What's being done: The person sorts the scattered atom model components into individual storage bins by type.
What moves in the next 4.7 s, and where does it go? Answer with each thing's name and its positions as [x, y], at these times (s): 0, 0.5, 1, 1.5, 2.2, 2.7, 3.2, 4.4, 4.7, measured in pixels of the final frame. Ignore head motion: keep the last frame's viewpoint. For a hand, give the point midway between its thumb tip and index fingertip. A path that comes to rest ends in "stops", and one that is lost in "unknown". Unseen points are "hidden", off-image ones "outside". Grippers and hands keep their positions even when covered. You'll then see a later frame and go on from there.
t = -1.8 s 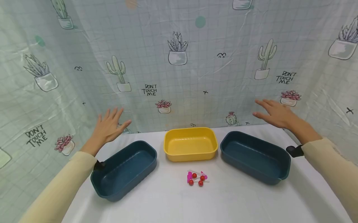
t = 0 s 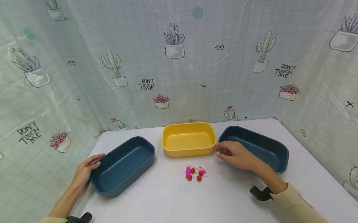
white cotton swab: [194, 167] [194, 167] [194, 167] [194, 167] [194, 167] [195, 164] [195, 162] [190, 153] [186, 149]
left hand: [102, 158] [105, 153] stops
right hand: [215, 153] [203, 159] [197, 165] [194, 169] [195, 168] [196, 165] [197, 164] [192, 155] [188, 151]

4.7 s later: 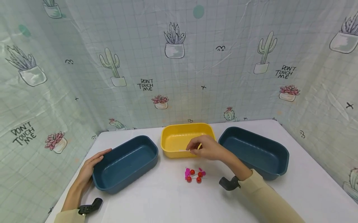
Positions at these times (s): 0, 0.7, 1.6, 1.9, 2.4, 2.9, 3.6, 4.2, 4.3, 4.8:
white cotton swab: [186, 151] [167, 144] [139, 148] [135, 151] [128, 153] [128, 154] [129, 160] [129, 160] [128, 160] [128, 157]
right hand: [188, 152] [168, 145] [141, 148] [137, 150] [130, 152] [128, 154] [129, 159] [129, 159] [129, 159] [129, 156]

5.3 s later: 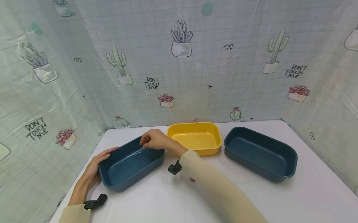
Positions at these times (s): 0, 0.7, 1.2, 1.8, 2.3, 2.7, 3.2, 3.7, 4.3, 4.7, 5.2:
white cotton swab: hidden [197, 169] [197, 169] [197, 169] [197, 169] [197, 169] [196, 168] [196, 166] [195, 163] [195, 161] [189, 151]
right hand: [140, 146] [167, 144] [190, 153] [199, 167] [197, 170] [197, 170] [197, 169] [196, 167] [195, 165] [195, 163] [190, 154]

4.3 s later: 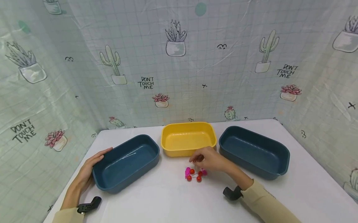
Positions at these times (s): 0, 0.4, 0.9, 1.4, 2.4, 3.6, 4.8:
white cotton swab: [190, 162] [190, 161] [184, 151] [167, 143] [129, 148] [130, 159] [130, 156]
right hand: [191, 165] [191, 163] [185, 153] [167, 144] [129, 147] [130, 158] [130, 154]

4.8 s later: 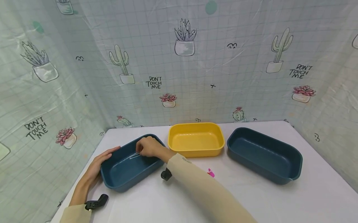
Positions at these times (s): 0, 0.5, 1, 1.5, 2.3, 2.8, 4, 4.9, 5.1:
white cotton swab: [202, 176] [202, 176] [202, 176] [202, 176] [202, 176] [202, 176] [203, 173] [201, 164] [199, 161]
right hand: [137, 153] [143, 149] [153, 146] [172, 148] [202, 168] [202, 173] [202, 172] [202, 165] [200, 162]

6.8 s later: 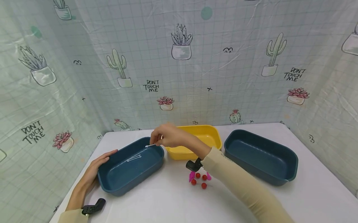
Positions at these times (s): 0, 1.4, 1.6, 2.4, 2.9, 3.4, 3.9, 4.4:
white cotton swab: [152, 145] [133, 157] [133, 157] [133, 161] stops
right hand: [153, 145] [132, 156] [132, 156] [132, 161] [133, 162] [134, 161] [135, 155] [146, 147]

